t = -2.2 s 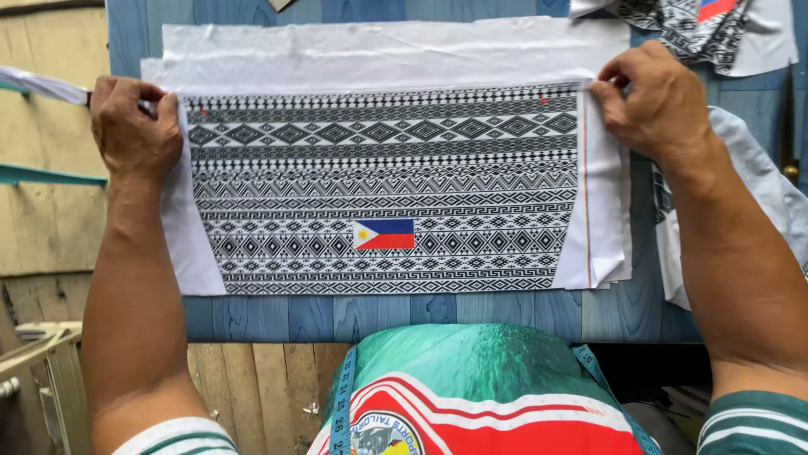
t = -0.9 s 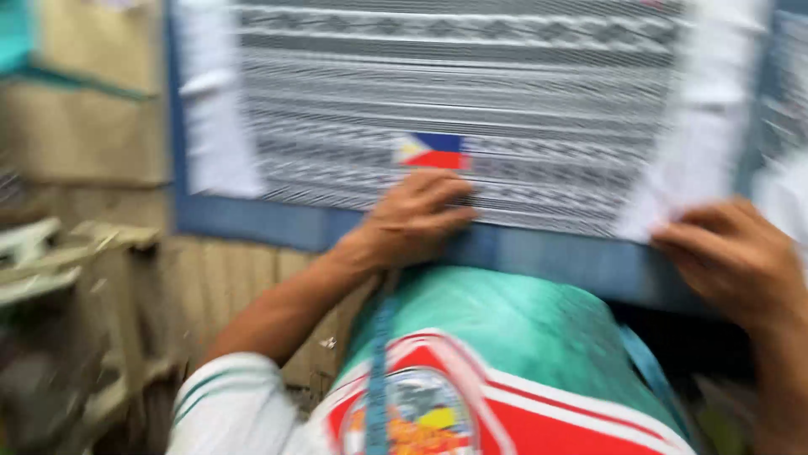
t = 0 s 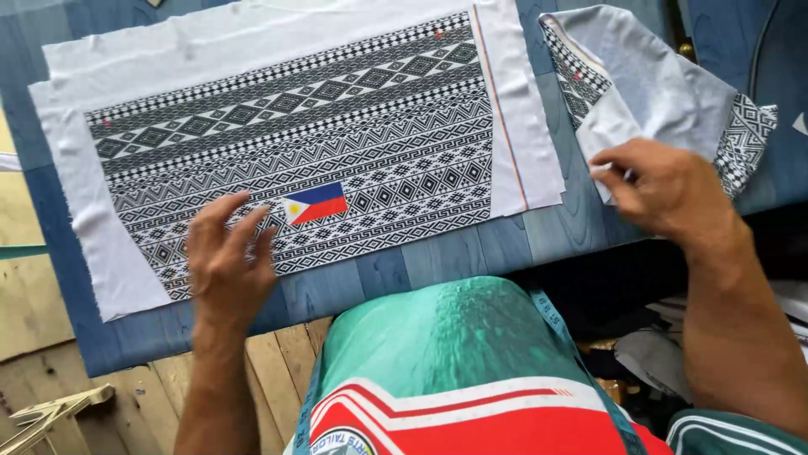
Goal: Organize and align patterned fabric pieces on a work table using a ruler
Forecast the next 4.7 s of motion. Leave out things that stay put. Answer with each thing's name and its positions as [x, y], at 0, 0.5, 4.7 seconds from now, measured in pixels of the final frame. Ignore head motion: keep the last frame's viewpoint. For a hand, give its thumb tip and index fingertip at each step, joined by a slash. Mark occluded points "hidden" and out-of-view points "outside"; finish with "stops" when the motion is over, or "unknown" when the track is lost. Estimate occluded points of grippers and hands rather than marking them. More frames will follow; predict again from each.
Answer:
patterned fabric panel with NMR1 text: [663, 101] [648, 112] [503, 30]
left hand: [273, 226]/[266, 207] [478, 202]/[483, 191] [303, 9]/outside
right hand: [595, 177]/[593, 162] [623, 113]/[628, 115] outside

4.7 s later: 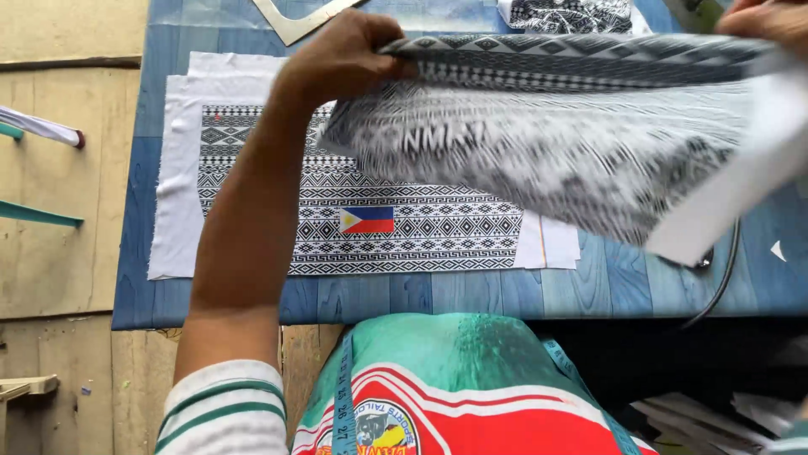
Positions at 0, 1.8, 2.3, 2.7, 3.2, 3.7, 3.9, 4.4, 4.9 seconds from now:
patterned fabric panel with NMR1 text: [543, 126] hidden hidden hidden [371, 124] [372, 151] [371, 153] [372, 160] [381, 170]

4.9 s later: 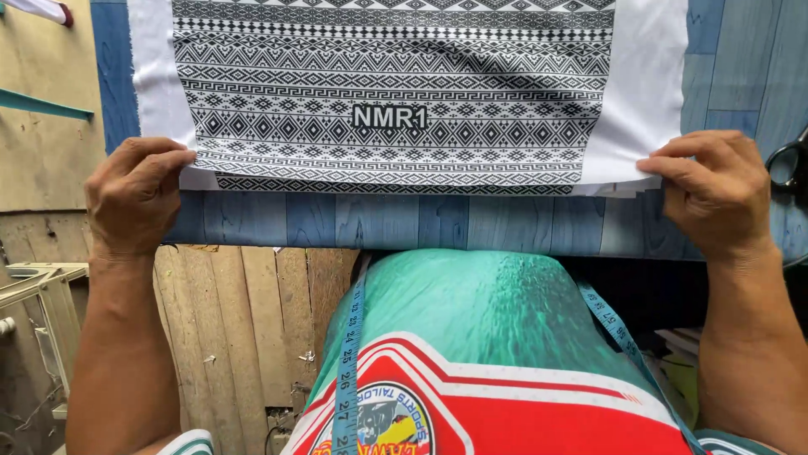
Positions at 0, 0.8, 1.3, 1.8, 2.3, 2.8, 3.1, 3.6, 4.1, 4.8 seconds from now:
patterned fabric panel with NMR1 text: [398, 73] [395, 85] [391, 87] [396, 85] [387, 90] [395, 88] [394, 88] [396, 80] [396, 81] [394, 64]
left hand: [177, 147]/[192, 155] [177, 154]/[199, 164] [161, 151]/[175, 155] [168, 166]/[190, 169] [211, 83]/[227, 66] [320, 13]/outside outside outside outside [601, 152]/[591, 142]
right hand: [682, 149]/[645, 165] [668, 158]/[633, 169] [671, 176]/[647, 165] [676, 180]/[660, 165] [684, 119]/[660, 113] [643, 11]/outside outside outside outside [665, 170]/[687, 156]

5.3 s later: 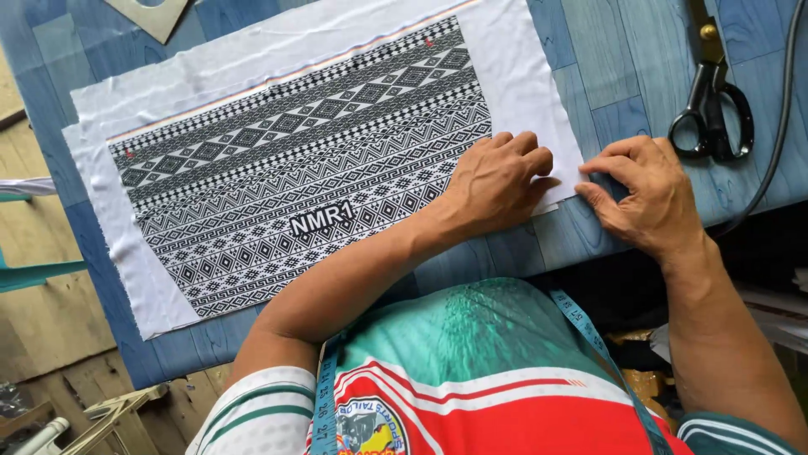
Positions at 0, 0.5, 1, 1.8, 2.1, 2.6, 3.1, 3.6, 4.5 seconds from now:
left hand: [563, 186]/[542, 174] [571, 201]/[560, 171] [567, 189]/[566, 174] [525, 143]/[539, 128] [529, 148]/[547, 145] [358, 199]/[375, 177] [283, 269]/[272, 255] [138, 309]/[135, 300] [163, 322]/[166, 320]
right hand: [576, 182]/[586, 165] [575, 182]/[585, 167] [579, 180]/[585, 166] [561, 196]/[526, 183] [613, 193]/[581, 196] [551, 190]/[540, 192] [527, 198]/[523, 194] [550, 203]/[540, 189] [545, 209]/[536, 192]

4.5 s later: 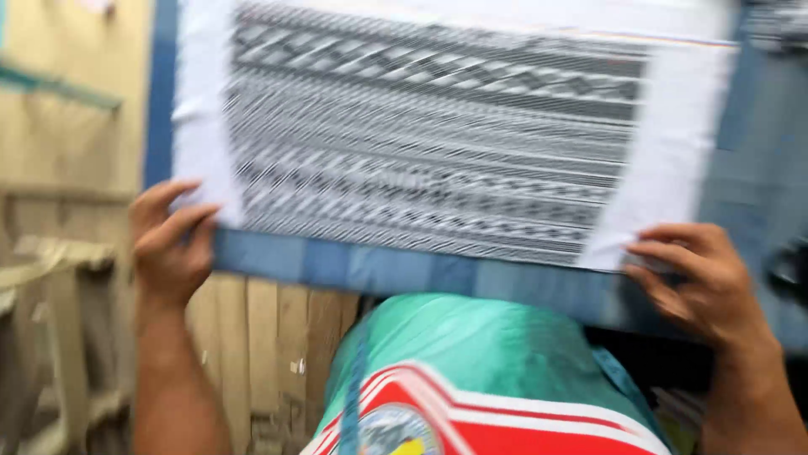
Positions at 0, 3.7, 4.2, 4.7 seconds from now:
left hand: [211, 208]/[216, 208] outside unknown

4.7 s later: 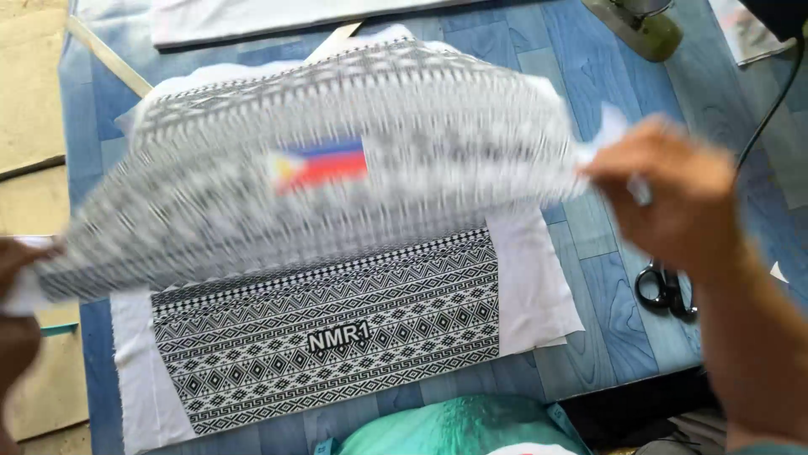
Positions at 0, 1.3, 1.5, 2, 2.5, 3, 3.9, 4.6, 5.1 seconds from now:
patterned fabric panel with Philippine flag: [335, 158] [353, 243] [358, 241] [369, 259] [354, 259] [332, 285] [341, 303] stops
left hand: [39, 337]/[80, 263] [150, 348]/[172, 320] [142, 344]/[169, 315] [134, 339]/[152, 319] [136, 342]/[157, 327] [119, 376]/[133, 370] [149, 386]/[162, 379] [137, 418]/[155, 411] [147, 425]/[156, 416]
right hand: [588, 160]/[590, 160] [538, 257]/[536, 257] [543, 252]/[542, 256] [558, 251]/[553, 258] [547, 270]/[536, 268] [544, 289]/[535, 297] [543, 322]/[529, 334] [558, 316]/[540, 318] [562, 319]/[543, 318]

